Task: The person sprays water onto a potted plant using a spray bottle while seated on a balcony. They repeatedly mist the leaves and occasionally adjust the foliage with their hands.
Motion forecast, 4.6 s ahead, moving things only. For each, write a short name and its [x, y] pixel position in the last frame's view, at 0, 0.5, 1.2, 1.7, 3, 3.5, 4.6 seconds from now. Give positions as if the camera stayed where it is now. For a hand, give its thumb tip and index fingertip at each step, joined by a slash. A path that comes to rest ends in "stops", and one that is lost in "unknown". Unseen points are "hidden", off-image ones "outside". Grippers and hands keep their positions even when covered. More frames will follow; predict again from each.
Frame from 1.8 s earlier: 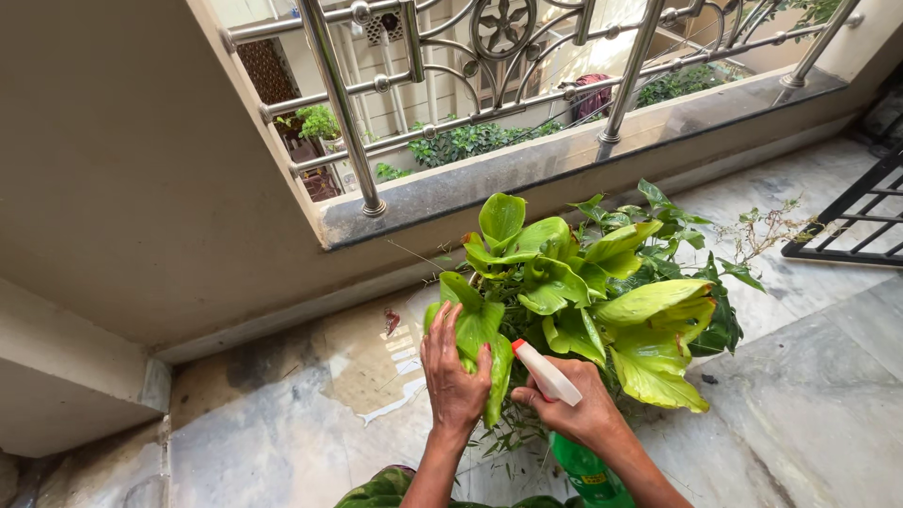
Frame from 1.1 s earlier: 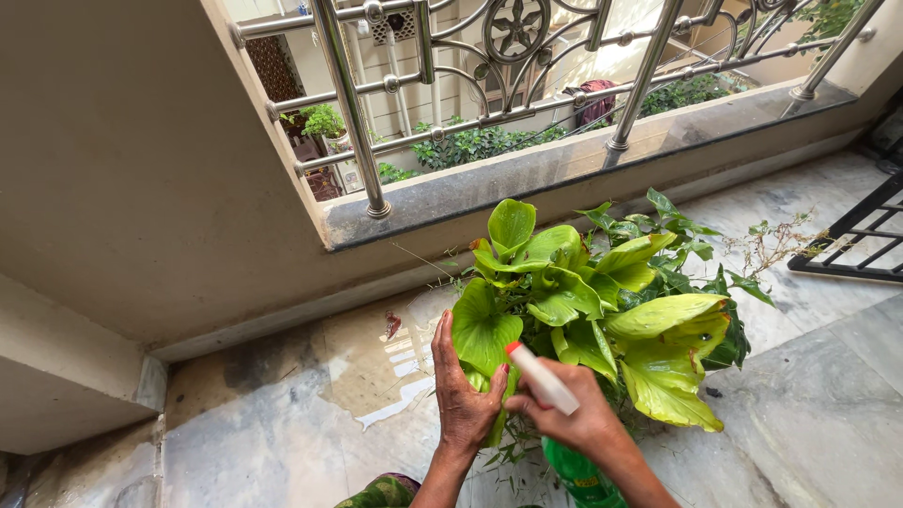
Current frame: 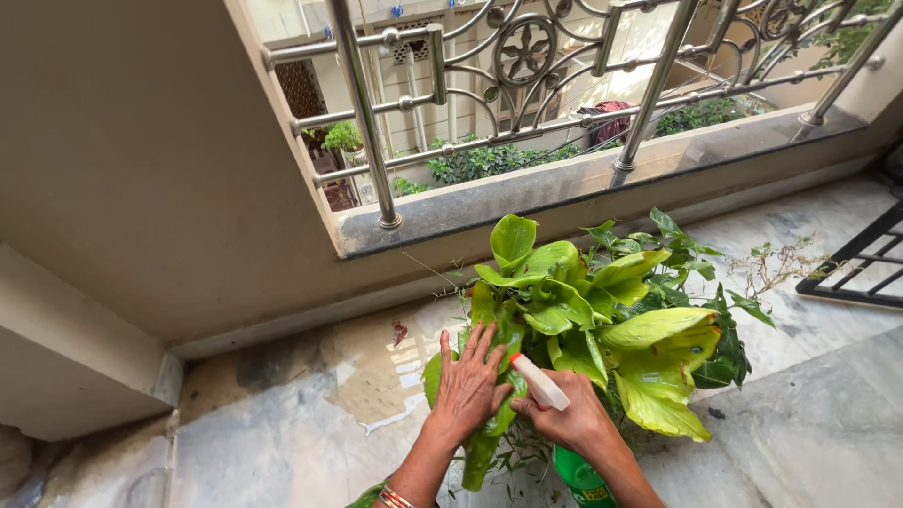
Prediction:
green spray bottle with white and red nozzle: [573, 452] [560, 452] [577, 447] [581, 443] [584, 416] [573, 415] [625, 428]
left hand: [511, 390]/[502, 343] [517, 395]/[512, 347] [512, 350]/[499, 349] [506, 342]/[523, 270] [529, 365]/[534, 322] [531, 368]/[532, 323] [551, 365]/[559, 303]
right hand: [514, 403]/[538, 400] [509, 409]/[526, 397] [527, 399]/[548, 396] [532, 405]/[550, 396] [544, 371]/[558, 370] [537, 369]/[549, 365] [585, 376]/[601, 378]

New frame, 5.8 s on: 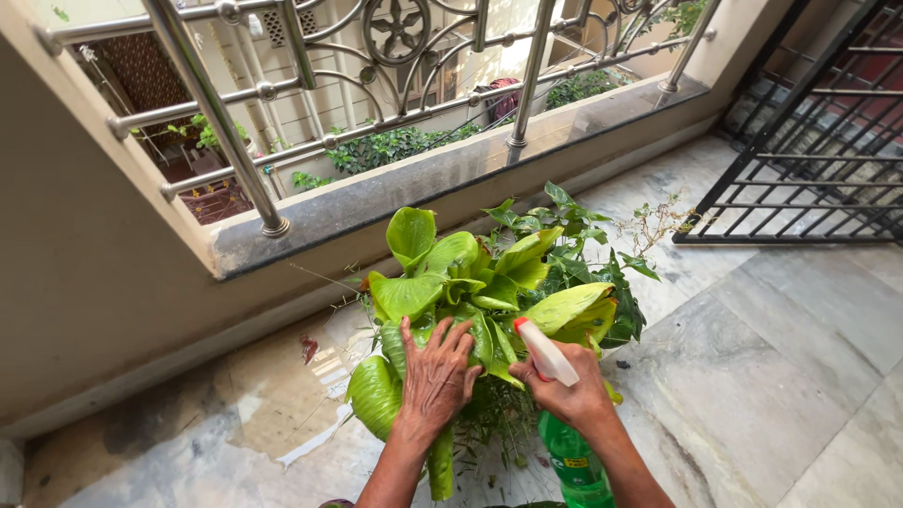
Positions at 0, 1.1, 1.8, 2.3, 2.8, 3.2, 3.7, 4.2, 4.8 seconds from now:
green spray bottle with white and red nozzle: [564, 423] [599, 418] [561, 431] [533, 431] [540, 423] [604, 406] [581, 416] [595, 412] [560, 419]
left hand: [477, 370]/[470, 339] [536, 268]/[513, 228] [506, 385]/[517, 327] [487, 400]/[506, 337] [507, 400]/[498, 342] [522, 396]/[511, 338] [501, 331]/[463, 312] [516, 300]/[471, 260] [497, 386]/[509, 345]
right hand: [510, 368]/[530, 368] [547, 356]/[569, 355] [504, 375]/[525, 373] [479, 384]/[493, 388] [491, 376]/[504, 382] [557, 347]/[570, 351] [531, 361]/[543, 361] [542, 358]/[555, 359] [506, 367]/[523, 373]

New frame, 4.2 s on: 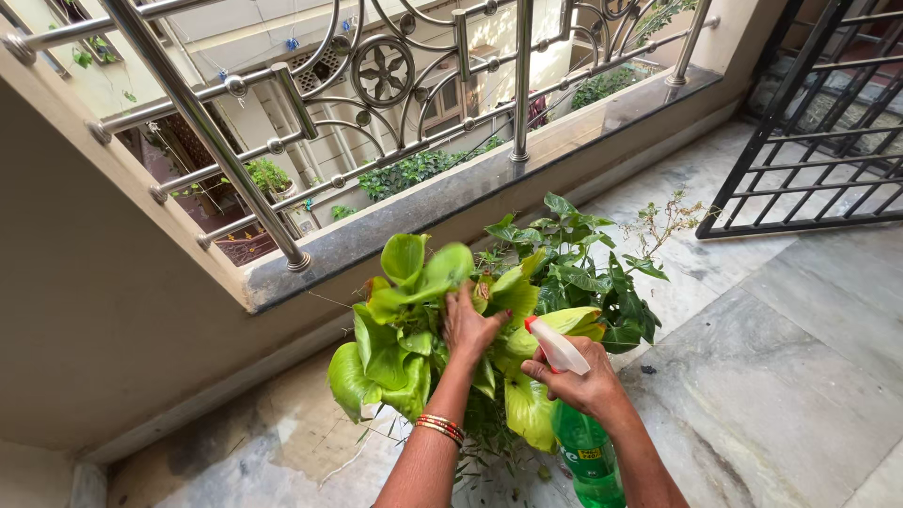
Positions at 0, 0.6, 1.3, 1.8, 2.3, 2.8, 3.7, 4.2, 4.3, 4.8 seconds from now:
green spray bottle with white and red nozzle: [578, 418] [546, 427] [567, 423] [565, 420] [539, 421] [525, 427] [530, 426] [541, 422] [545, 422] [563, 426]
left hand: [509, 313]/[463, 278] [493, 398]/[502, 357] [498, 418]/[507, 373] [502, 417]/[509, 372] [496, 409]/[503, 378] [488, 414]/[506, 375] [491, 394]/[474, 339] [473, 372]/[430, 326] [469, 370]/[427, 324] [463, 365]/[428, 320]
right hand: [524, 368]/[538, 368] [491, 379]/[510, 383] [515, 377]/[539, 379] [515, 366]/[535, 371] [490, 382]/[506, 380] [476, 399]/[495, 388] [483, 393]/[495, 386] [492, 379]/[506, 377] [497, 378]/[512, 376] [513, 382]/[528, 380]

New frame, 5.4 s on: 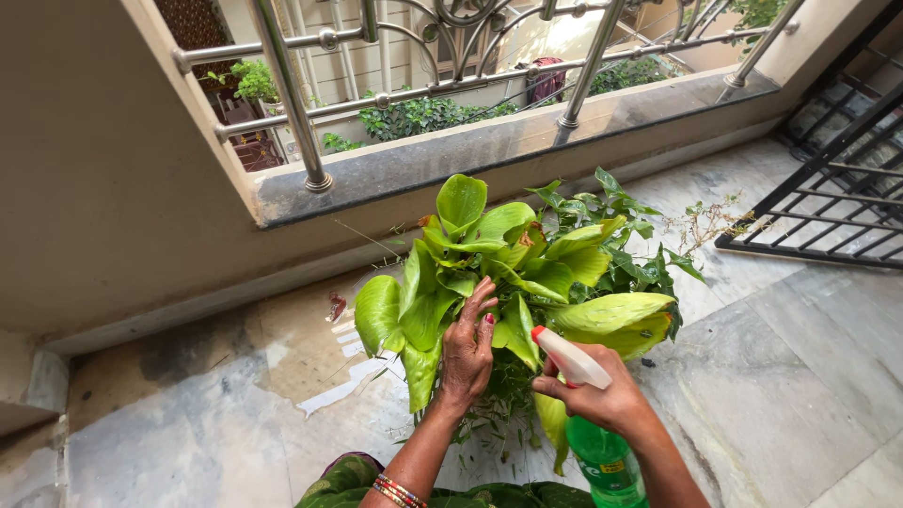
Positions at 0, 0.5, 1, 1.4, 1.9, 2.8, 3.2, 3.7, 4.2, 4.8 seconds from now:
green spray bottle with white and red nozzle: [593, 428] [601, 439] [560, 493] [553, 457] [573, 440] [604, 418] [597, 420] [597, 424] [597, 408] [587, 407]
left hand: [488, 319]/[490, 283] [483, 307]/[483, 276] [503, 312]/[496, 307] [489, 310]/[485, 298] [505, 326]/[504, 313] [557, 354]/[542, 292] [546, 377]/[541, 324] [548, 380]/[548, 333] [555, 370]/[548, 313] [521, 327]/[518, 272]
right hand: [535, 385]/[552, 377] [542, 401]/[567, 402] [502, 481]/[512, 462] [505, 417]/[521, 416] [531, 412]/[533, 398] [562, 365]/[571, 366] [543, 364]/[565, 362] [541, 374]/[564, 372] [548, 360]/[564, 355] [538, 364]/[559, 358]

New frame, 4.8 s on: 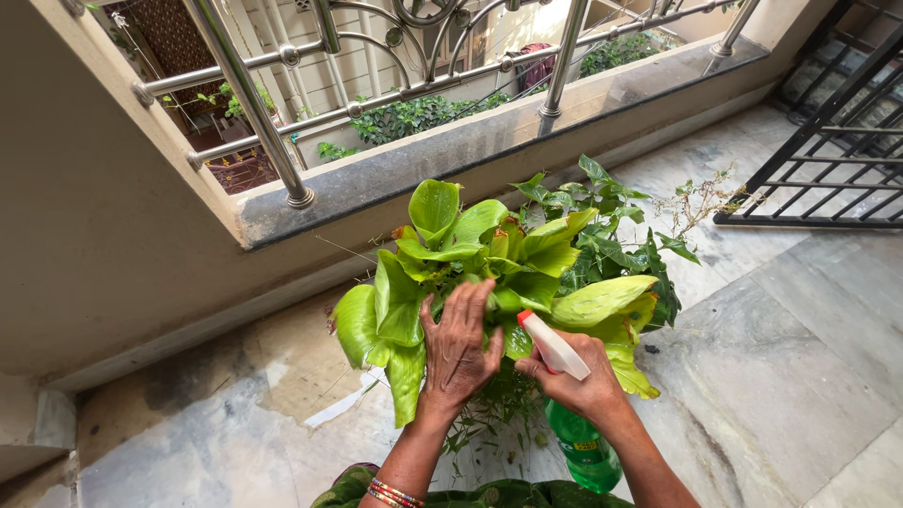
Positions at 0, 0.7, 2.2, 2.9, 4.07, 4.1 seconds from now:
left hand: [498, 331]/[487, 277] [494, 326]/[478, 277] [489, 343]/[487, 326] [491, 355]/[515, 315] [487, 253]/[479, 258] [491, 249]/[487, 260]
right hand: [519, 367]/[541, 360] [513, 370]/[534, 362] [511, 357]/[531, 351] [504, 360]/[520, 348] [522, 355]/[540, 350] [523, 356]/[541, 350]

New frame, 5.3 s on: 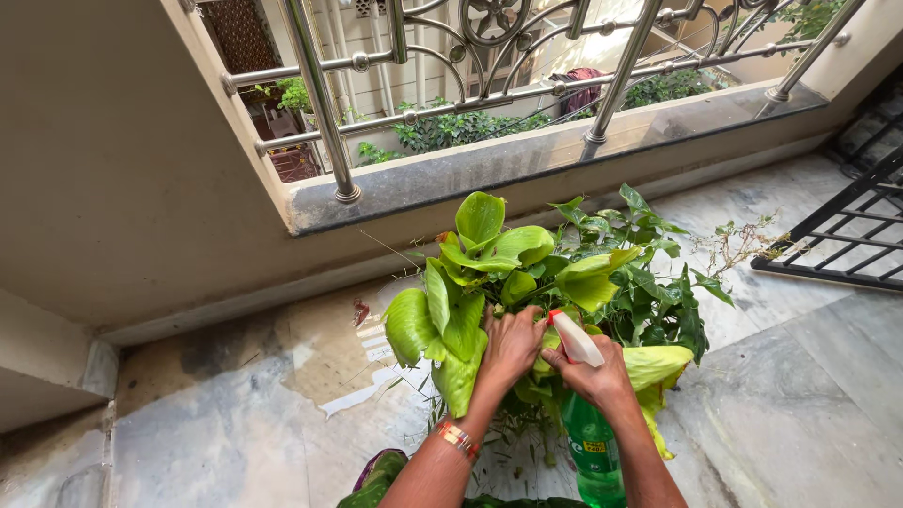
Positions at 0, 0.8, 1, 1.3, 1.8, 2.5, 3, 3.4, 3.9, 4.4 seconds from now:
green spray bottle with white and red nozzle: [587, 409] [592, 418] [586, 418] [585, 417] [580, 413] [570, 415] [579, 403] [568, 415] [513, 444] [500, 454]
left hand: [547, 320]/[539, 308] [552, 331]/[521, 292] [549, 333]/[534, 304] [547, 345]/[547, 313] [544, 358]/[543, 324] [546, 361]/[549, 320] [538, 329]/[526, 298] [467, 302]/[474, 285] [443, 366]/[407, 302] [442, 365]/[405, 296]
right hand: [544, 355]/[561, 358] [546, 362]/[561, 364] [540, 364]/[558, 365] [533, 366]/[551, 360] [527, 365]/[546, 362] [520, 365]/[536, 363] [542, 345]/[558, 352] [520, 364]/[537, 361] [453, 400]/[479, 394] [442, 414]/[463, 405]

